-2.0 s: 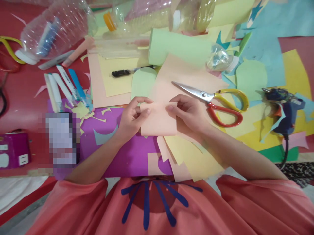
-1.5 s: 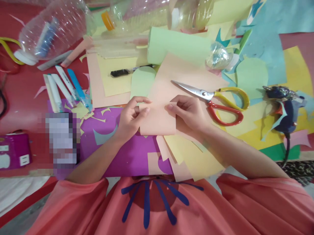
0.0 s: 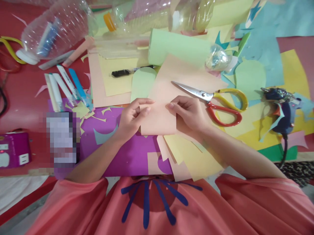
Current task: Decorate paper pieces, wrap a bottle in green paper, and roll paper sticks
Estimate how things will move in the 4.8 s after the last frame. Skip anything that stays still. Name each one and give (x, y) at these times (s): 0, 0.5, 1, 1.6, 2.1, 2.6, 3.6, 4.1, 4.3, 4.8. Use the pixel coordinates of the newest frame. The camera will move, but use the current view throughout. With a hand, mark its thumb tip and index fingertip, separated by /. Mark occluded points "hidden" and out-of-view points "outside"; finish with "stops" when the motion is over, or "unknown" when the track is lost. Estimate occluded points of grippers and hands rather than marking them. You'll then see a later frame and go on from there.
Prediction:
small peach paper sheet: (158, 119) (157, 130) (161, 110) (159, 99) (159, 98) (158, 98) (160, 98) (161, 97) (161, 97) (164, 95)
left hand: (151, 109)/(153, 106) (155, 115)/(158, 114) unknown
right hand: (164, 105)/(172, 113) (163, 117)/(164, 122) (175, 99)/(178, 107) (175, 97)/(180, 107) (176, 96)/(181, 106) (174, 97)/(179, 106) (178, 94)/(181, 104) (178, 94)/(181, 104) (179, 94)/(180, 103) (181, 92)/(183, 101)

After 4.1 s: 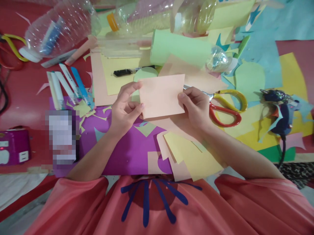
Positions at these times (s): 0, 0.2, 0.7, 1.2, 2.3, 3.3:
left hand: (146, 104)/(142, 86) (146, 105)/(142, 86) (150, 113)/(145, 84) (153, 118)/(146, 83) (152, 117)/(142, 74) (139, 99)/(139, 113)
right hand: (179, 94)/(181, 103) (180, 93)/(181, 102) (182, 92)/(184, 101) (183, 91)/(184, 101) (183, 91)/(183, 101) (181, 91)/(189, 105)

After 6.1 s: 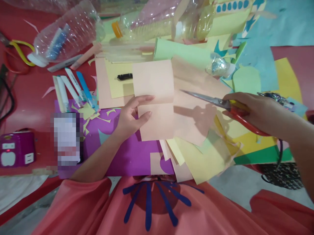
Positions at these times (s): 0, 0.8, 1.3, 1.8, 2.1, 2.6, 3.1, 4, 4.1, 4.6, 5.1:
small peach paper sheet: (155, 100) (161, 105) (164, 105) (164, 104) (165, 104) (165, 103) (166, 107) stops
scissors with red and yellow handles: (225, 104) (218, 118) (215, 117) (216, 117) (217, 117) (214, 119) (211, 120) (209, 120) (208, 120) (205, 121) (208, 120)
left hand: (151, 113)/(153, 99) (152, 118)/(160, 106) (154, 119)/(161, 107) (154, 119)/(161, 106) (154, 120)/(162, 107) (155, 120)/(162, 107) (157, 122)/(164, 108) (158, 121)/(166, 107) (158, 121)/(165, 107) (159, 123)/(166, 108) (159, 120)/(164, 107)
right hand: (226, 107)/(219, 101) (213, 128)/(207, 115) (207, 127)/(204, 116) (209, 126)/(205, 117) (211, 128)/(205, 117) (207, 129)/(201, 117) (203, 132)/(198, 119) (204, 133)/(197, 117) (203, 133)/(197, 119) (196, 130)/(195, 118) (197, 129)/(198, 121)

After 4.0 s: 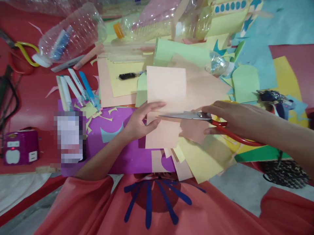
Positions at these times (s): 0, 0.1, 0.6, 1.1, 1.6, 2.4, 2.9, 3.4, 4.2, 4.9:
small peach paper sheet: (165, 107) (166, 107) (168, 106) (167, 106) (170, 105) (173, 105) (169, 103) (157, 93) (164, 136) (164, 122)
scissors with red and yellow handles: (209, 117) (208, 118) (205, 118) (208, 117) (207, 117) (202, 119) (204, 116) (212, 103) stops
left hand: (159, 119)/(166, 105) (159, 119)/(166, 105) (160, 121)/(166, 106) (159, 118)/(164, 105) (155, 117)/(163, 102) (157, 119)/(166, 105) (155, 116)/(162, 101) (146, 101)/(142, 97) (165, 125)/(167, 116) (157, 113)/(158, 105)
right hand: (204, 129)/(197, 115) (203, 129)/(197, 117) (196, 128)/(195, 116) (197, 126)/(198, 119) (201, 127)/(197, 116) (193, 129)/(191, 117) (196, 125)/(195, 116) (212, 110)/(209, 102) (171, 132)/(174, 130) (168, 111)/(167, 108)

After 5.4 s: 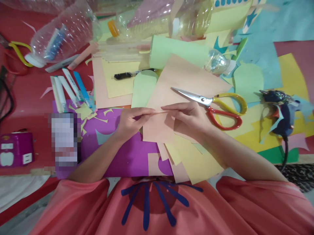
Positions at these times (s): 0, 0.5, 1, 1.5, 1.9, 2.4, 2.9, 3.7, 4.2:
left hand: (152, 114)/(158, 114) (158, 120)/(159, 108) (158, 117)/(159, 113) (156, 116)/(153, 114) (158, 116)/(154, 115) (157, 115)/(154, 117) (159, 118)/(159, 118) stops
right hand: (167, 113)/(160, 110) (165, 115)/(158, 113) (164, 116)/(160, 115) (165, 115)/(161, 114) (166, 116)/(162, 115) (166, 115)/(161, 116) (163, 118)/(159, 118) (166, 117)/(160, 118) (165, 117)/(162, 119)

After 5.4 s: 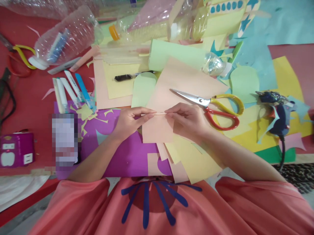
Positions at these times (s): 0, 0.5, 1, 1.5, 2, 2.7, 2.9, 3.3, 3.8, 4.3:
left hand: (154, 114)/(156, 114) (150, 111)/(153, 110) (155, 113)/(157, 112) (158, 117)/(160, 115) (156, 117)/(160, 113) (155, 117)/(160, 114) (158, 118)/(160, 115) (158, 119)/(160, 116) (158, 116)/(158, 119) (157, 118)/(161, 117)

